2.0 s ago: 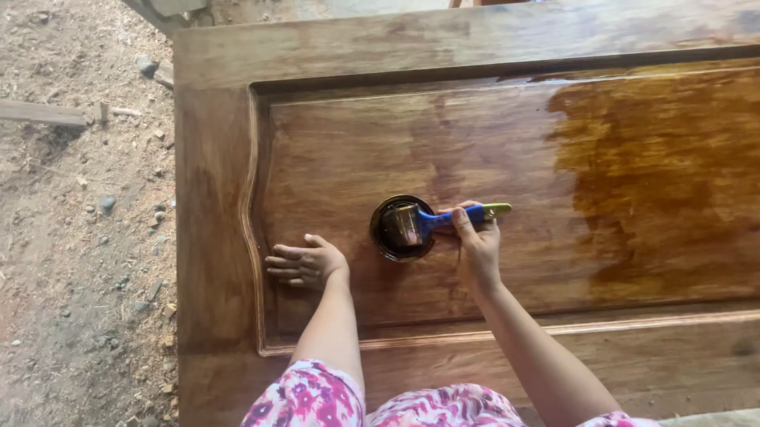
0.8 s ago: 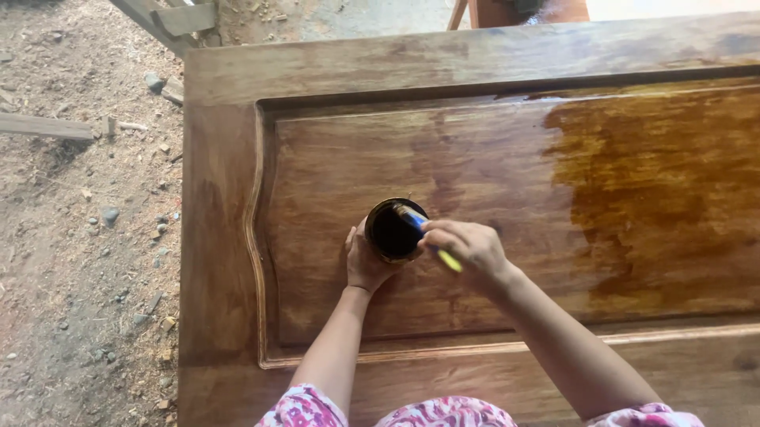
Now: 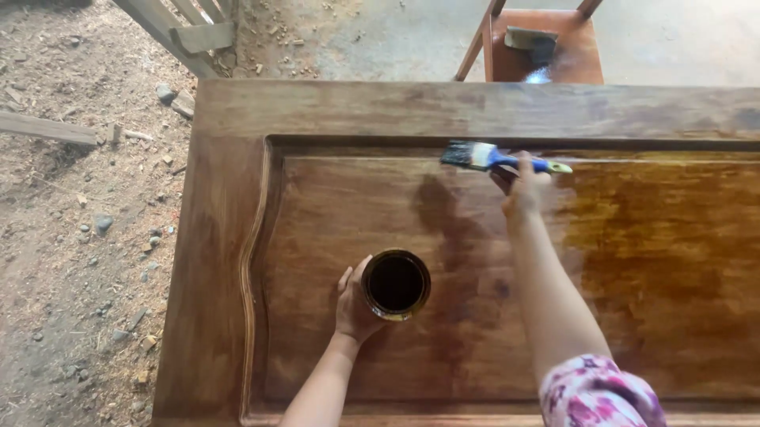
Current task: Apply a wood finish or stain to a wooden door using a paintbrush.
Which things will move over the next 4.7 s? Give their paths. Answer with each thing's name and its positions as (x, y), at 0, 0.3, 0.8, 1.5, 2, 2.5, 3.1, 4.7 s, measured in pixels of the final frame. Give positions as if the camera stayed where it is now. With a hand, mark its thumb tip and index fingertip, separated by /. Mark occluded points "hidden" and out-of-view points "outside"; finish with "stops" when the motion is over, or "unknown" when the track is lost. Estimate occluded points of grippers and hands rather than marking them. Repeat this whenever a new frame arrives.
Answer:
paintbrush with blue and yellow handle: (496, 158) (494, 145) (630, 140) (520, 144) (430, 144) (335, 129) (392, 153) (428, 132)
open can of wood stain with yellow-green label: (395, 285) (400, 274) (398, 268) (375, 272) (378, 269) (314, 279) (309, 275) (294, 279)
left hand: (405, 305)/(374, 262) (404, 293)/(377, 255) (398, 287)/(381, 254) (377, 288)/(362, 257) (385, 288)/(356, 254) (338, 297)/(302, 263) (333, 292)/(296, 261) (323, 297)/(283, 266)
right hand: (526, 152)/(529, 157) (515, 129)/(531, 131) (629, 124)/(644, 121) (539, 123)/(551, 126) (439, 127)/(428, 132) (342, 127)/(346, 121) (399, 174)/(387, 169) (428, 119)/(437, 111)

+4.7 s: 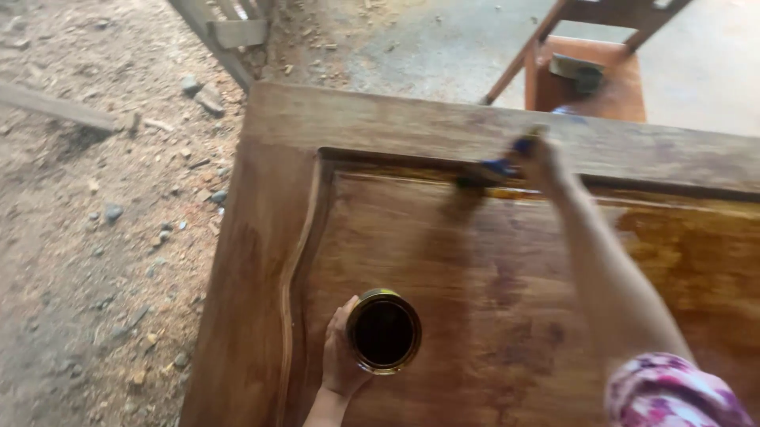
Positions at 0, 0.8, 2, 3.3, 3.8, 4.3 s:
paintbrush with blue and yellow handle: (503, 167) (600, 200) (544, 191) (372, 168) (365, 161) (365, 168)
open can of wood stain with yellow-green label: (382, 331) hidden (355, 337) (398, 329) (391, 328) (391, 327)
right hand: (506, 153)/(516, 146) (616, 203)/(627, 198) (529, 193)/(535, 186) (365, 166)/(379, 154) (351, 164)/(362, 160) (357, 163)/(368, 162)

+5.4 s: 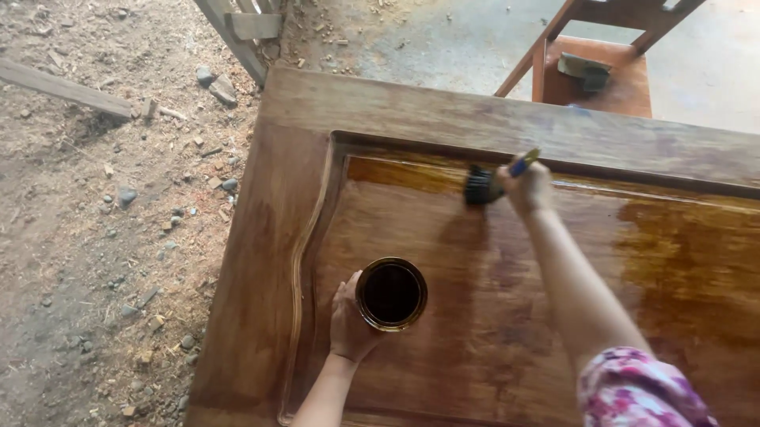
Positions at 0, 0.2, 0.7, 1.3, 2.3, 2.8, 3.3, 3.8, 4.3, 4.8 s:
paintbrush with blue and yellow handle: (501, 177) (539, 157) (416, 163) (564, 191) (582, 203) (612, 211) (489, 183) (563, 189) (399, 164) (605, 196)
open can of wood stain with yellow-green label: (391, 294) (395, 297) (391, 297) (385, 295) (370, 292) (357, 293) (369, 293) (382, 292) (398, 300) (394, 300)
left hand: (399, 314)/(363, 276) (404, 316)/(365, 278) (400, 320)/(362, 278) (390, 314)/(362, 281) (382, 320)/(356, 288) (370, 322)/(343, 294) (381, 322)/(353, 289) (388, 319)/(354, 279) (406, 322)/(368, 279) (402, 321)/(364, 283)
right hand: (502, 168)/(509, 172) (534, 151)/(539, 151) (417, 163)/(426, 166) (557, 179)/(563, 184) (598, 193)/(594, 202) (624, 198)/(630, 205) (489, 174)/(494, 181) (558, 176)/(566, 182) (390, 160)/(397, 163) (602, 185)/(615, 191)

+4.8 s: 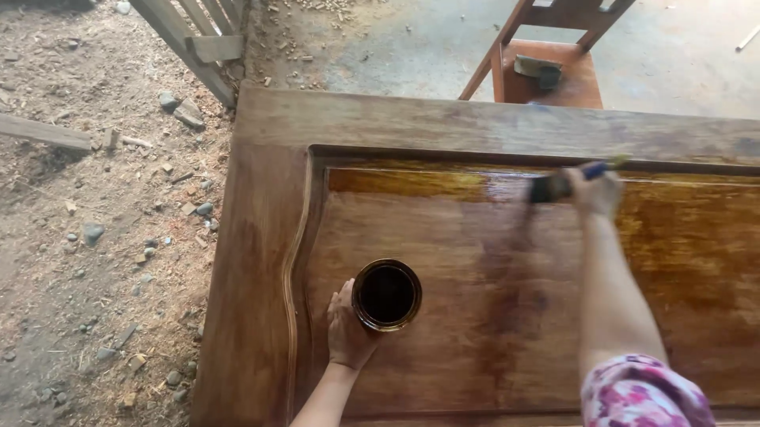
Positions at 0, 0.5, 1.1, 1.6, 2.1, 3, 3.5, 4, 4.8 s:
paintbrush with blue and yellow handle: (574, 178) (422, 191) (652, 196) (467, 191) (637, 220) (638, 233) (493, 206) (620, 247) (422, 269)
open can of wood stain with yellow-green label: (386, 295) (394, 291) (370, 294) (371, 289) (364, 296) (388, 301) stops
left hand: (395, 317)/(354, 283) (400, 315)/(358, 279) (375, 319)/(335, 286) (377, 319)/(338, 283) (368, 325)/(333, 292) (441, 403)/(440, 382) unknown
right hand: (570, 168)/(583, 172) (420, 188)/(425, 186) (636, 188)/(649, 195) (468, 188)/(469, 185) (618, 210)/(618, 215) (627, 222)/(631, 226) (504, 203)/(507, 203) (613, 236)/(614, 243) (407, 272)/(415, 267)

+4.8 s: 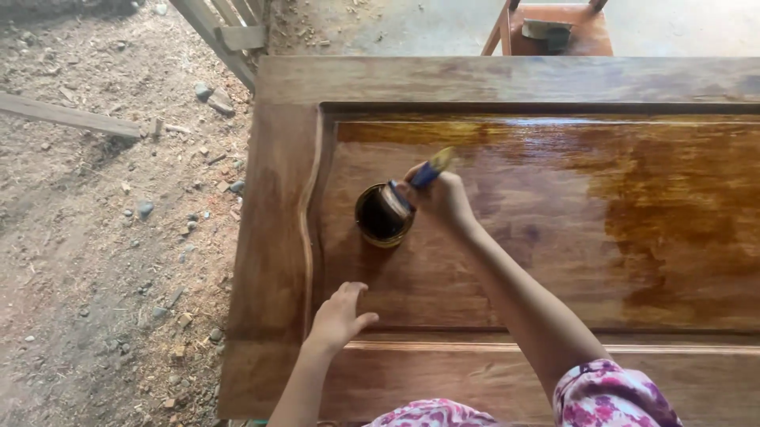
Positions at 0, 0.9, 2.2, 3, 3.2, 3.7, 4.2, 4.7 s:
paintbrush with blue and yellow handle: (414, 184) (408, 200) (518, 208) (583, 172) (483, 178) (631, 200) (450, 205) (622, 222)
left hand: (375, 318)/(363, 288) (382, 298)/(358, 268) (334, 259)/(301, 250) (328, 262)/(295, 249) (329, 261)/(295, 248) (321, 259)/(287, 247) stops
right hand: (401, 186)/(408, 183) (402, 196)/(408, 193) (539, 203)/(534, 207) (586, 169)/(583, 175) (491, 177)/(485, 174) (634, 191)/(640, 194) (455, 205)/(456, 203) (613, 218)/(619, 221)

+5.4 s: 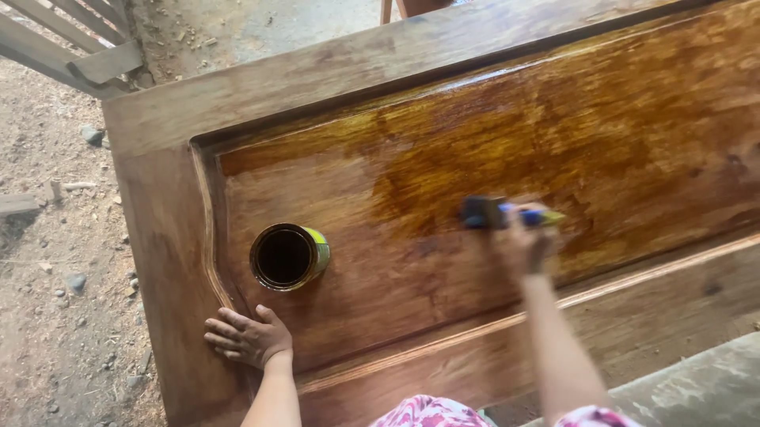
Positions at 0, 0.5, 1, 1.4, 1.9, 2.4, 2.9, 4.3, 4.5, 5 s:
paintbrush with blue and yellow handle: (508, 215) (473, 233) (534, 236) (482, 253) (542, 261) (419, 192) (554, 117) (394, 186) (431, 178) (563, 141)
left hand: (260, 307)/(217, 310) (260, 307)/(217, 310) (253, 305)/(209, 309) (251, 305)/(207, 309) (250, 305)/(206, 309) (254, 301)/(210, 305) (255, 301)/(213, 303) (253, 301)/(212, 304) (251, 301)/(209, 302) (267, 293)/(212, 282)
right hand: (506, 211)/(510, 214) (464, 244)/(465, 238) (539, 230)/(541, 232) (472, 261)/(475, 257) (548, 253)/(551, 255) (418, 195)/(421, 189) (553, 106)/(560, 107) (392, 189)/(391, 185) (435, 176)/(434, 178) (550, 136)/(555, 138)

